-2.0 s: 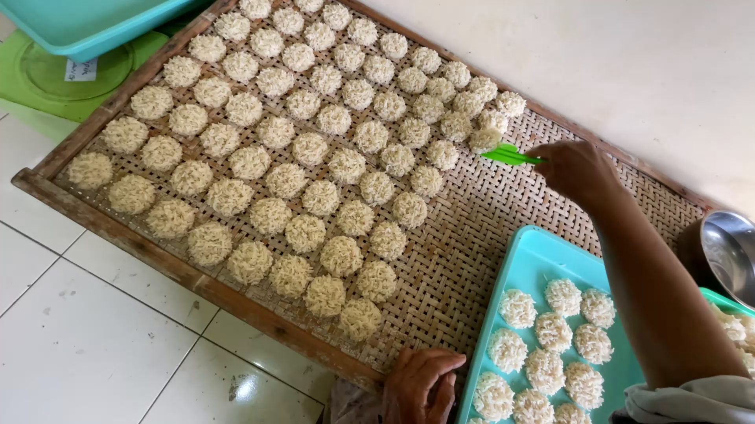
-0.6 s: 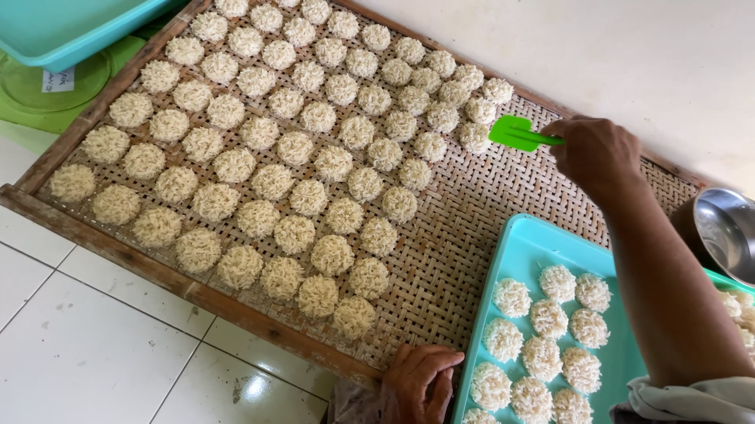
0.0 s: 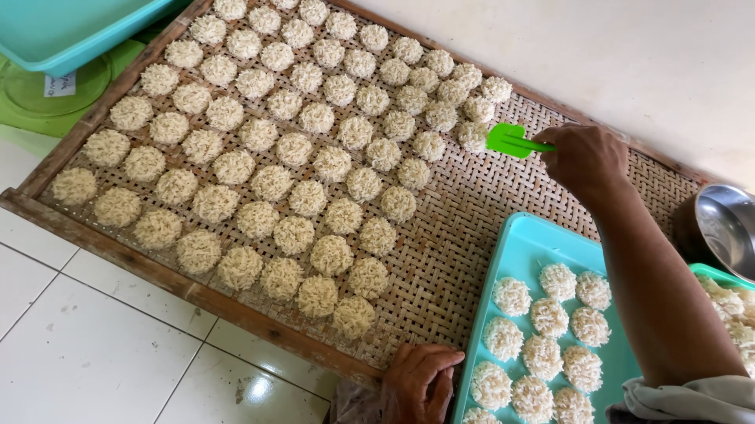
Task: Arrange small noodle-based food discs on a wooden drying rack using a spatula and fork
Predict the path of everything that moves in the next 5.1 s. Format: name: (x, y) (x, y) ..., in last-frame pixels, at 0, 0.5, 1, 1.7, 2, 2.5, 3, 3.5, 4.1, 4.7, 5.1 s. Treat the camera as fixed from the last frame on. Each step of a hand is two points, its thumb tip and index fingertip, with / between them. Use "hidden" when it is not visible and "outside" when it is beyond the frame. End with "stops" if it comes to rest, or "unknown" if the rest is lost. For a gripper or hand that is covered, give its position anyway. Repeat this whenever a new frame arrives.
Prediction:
green plastic spatula: (524, 144) (530, 132) (508, 152) (490, 124) (470, 85) (447, 97) (435, 103) (618, 211) (589, 266) (581, 278) (577, 271)
right hand: (552, 142)/(540, 138) (564, 132)/(553, 129) (554, 143)/(532, 142) (532, 123)/(532, 124) (504, 80)/(510, 83) (484, 92)/(488, 92) (466, 89)/(476, 95) (677, 229)/(651, 207) (643, 285)/(613, 262) (640, 298)/(607, 275) (639, 294)/(598, 270)

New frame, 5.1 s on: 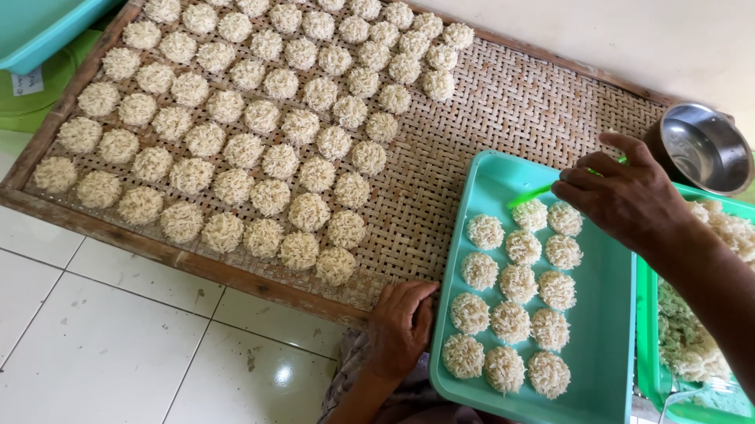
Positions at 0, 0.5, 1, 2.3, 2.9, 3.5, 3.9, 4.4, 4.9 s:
green plastic spatula: (539, 192) (549, 190) (544, 197) (522, 227) (534, 220) (533, 222) (550, 234) (556, 220) (551, 206)
right hand: (597, 204)/(557, 187) (611, 192)/(573, 176) (585, 187)/(565, 188) (574, 263)/(548, 231) (576, 251)/(559, 230) (614, 247)/(579, 232) (595, 265)/(578, 244) (609, 242)/(589, 224) (592, 198)/(581, 196)

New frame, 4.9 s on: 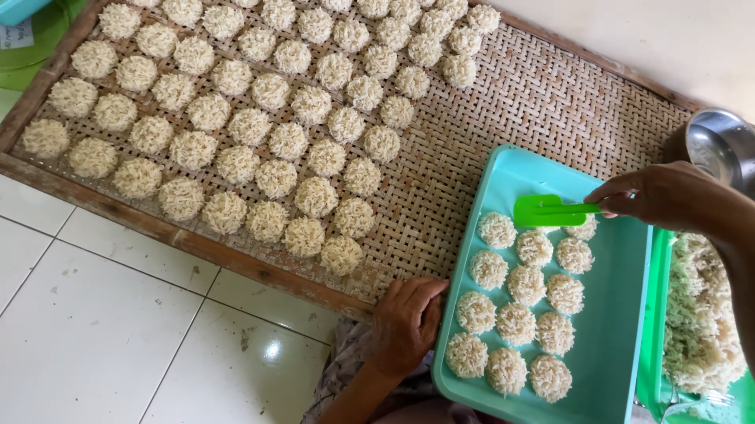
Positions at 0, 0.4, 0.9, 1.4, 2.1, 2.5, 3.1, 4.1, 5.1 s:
green plastic spatula: (564, 210) (533, 225) (556, 175) (482, 103) (496, 95) (494, 105) (497, 95) (490, 106) (468, 80)
round noodle disc: (497, 230) (493, 233) (515, 166) (437, 95) (442, 100) (441, 98) (444, 96) (449, 103) (449, 103)
right hand: (607, 205)/(596, 202) (557, 210)/(544, 211) (592, 177)/(568, 165) (506, 99)/(500, 94) (520, 77)/(530, 77) (523, 83)/(534, 92) (527, 78)/(537, 82) (536, 88)/(527, 85) (498, 66)/(496, 66)

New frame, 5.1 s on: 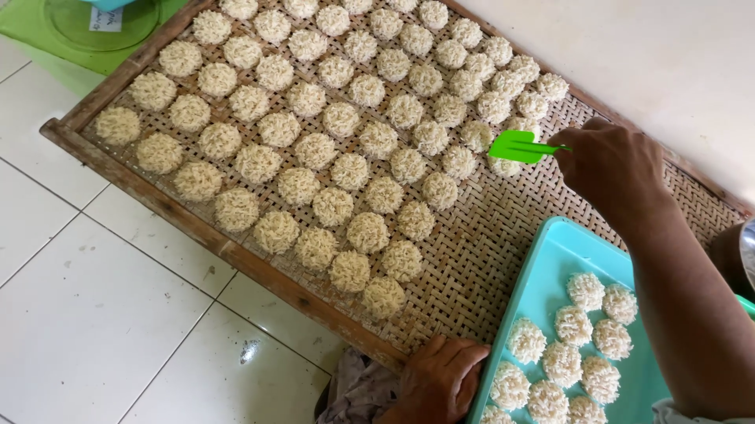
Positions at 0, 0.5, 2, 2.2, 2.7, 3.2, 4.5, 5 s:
green plastic spatula: (528, 147) (536, 159) (588, 382) (566, 375) (565, 349) (580, 301) (593, 272) (589, 256)
round noodle disc: (526, 340) (526, 340) (526, 340) (522, 343) (529, 305) (546, 277) (561, 268) (563, 271)
left hand: (474, 374)/(486, 348) (482, 369)/(491, 348) (484, 375)/(482, 351) (493, 387)/(484, 351) (490, 386)/(484, 352) (492, 390)/(486, 353) stops
right hand: (562, 141)/(559, 139) (578, 147)/(569, 145) (665, 421)/(630, 384) (646, 416)/(605, 377) (638, 384)/(602, 351) (649, 322)/(622, 305) (652, 303)/(637, 279) (647, 282)/(622, 261)

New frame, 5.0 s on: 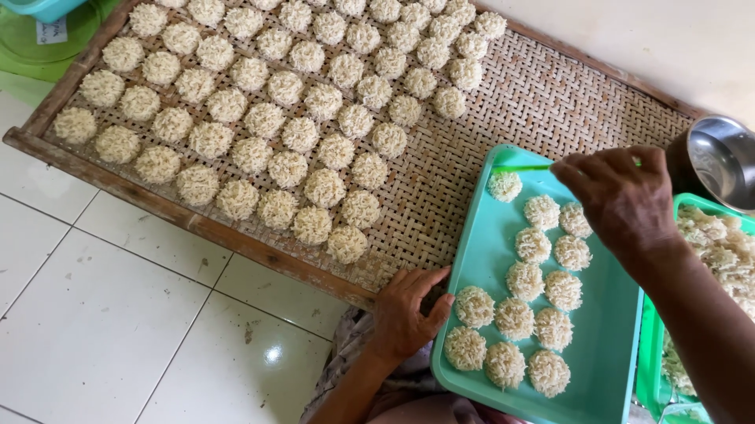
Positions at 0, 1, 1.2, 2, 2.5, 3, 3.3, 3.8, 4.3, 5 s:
green plastic spatula: (527, 167) (559, 167) (567, 216) (523, 207) (508, 151) (466, 126) (462, 116) (458, 107) (436, 117) (438, 110)
round noodle disc: (505, 185) (502, 188) (502, 188) (499, 176) (470, 132) (434, 128) (437, 126) stops
left hand: (450, 297)/(444, 269) (450, 295)/(445, 268) (451, 294)/(445, 268) (447, 296)/(445, 266) (452, 293)/(447, 262) (452, 291)/(447, 262) (454, 291)/(449, 262) (453, 293)/(448, 261) (453, 291)/(447, 260) (444, 275)/(445, 247)
right hand: (581, 180)/(555, 164) (612, 179)/(591, 159) (611, 236)/(596, 214) (540, 231)/(539, 209) (538, 173)/(528, 146) (500, 131)/(483, 115) (498, 101)/(481, 98) (497, 88)/(478, 92) (474, 108)/(461, 102) (471, 98)/(487, 110)

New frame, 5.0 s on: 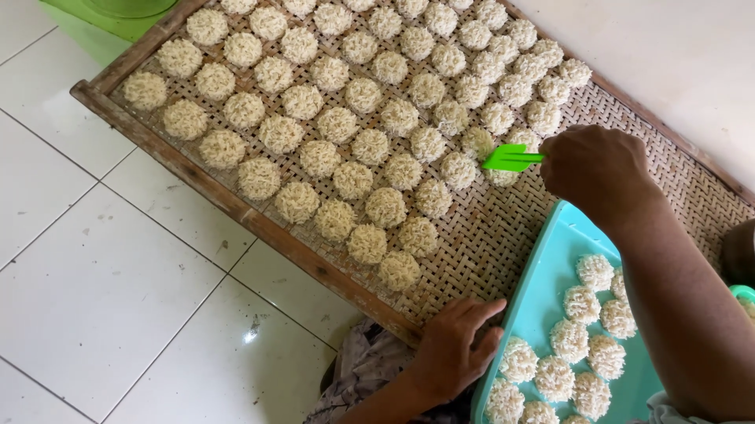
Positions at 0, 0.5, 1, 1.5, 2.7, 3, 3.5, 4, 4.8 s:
green plastic spatula: (517, 158) (573, 196) (598, 324) (569, 334) outside (599, 420) (580, 387) (581, 383) (600, 317)
small metal fork: hidden hidden hidden hidden (686, 421) (587, 394) (554, 385) (545, 385) (537, 370)
round noodle disc: (518, 359) (518, 359) (518, 359) (518, 359) (518, 359) (518, 359) (523, 343) (523, 345) (536, 273)
left hand: (496, 334)/(500, 303) (515, 332)/(511, 281) (496, 376)/(516, 330) outside/(527, 388) (665, 410)/(686, 400) (565, 386)/(587, 394) (536, 383)/(548, 376) (529, 383)/(540, 377) (517, 375)/(523, 363)
right hand: (557, 155)/(568, 171) (628, 213)/(613, 196) (639, 337)/(625, 315) (617, 336)/(602, 321) outside outside outside/(622, 404) outside/(623, 401) (666, 336)/(640, 319)

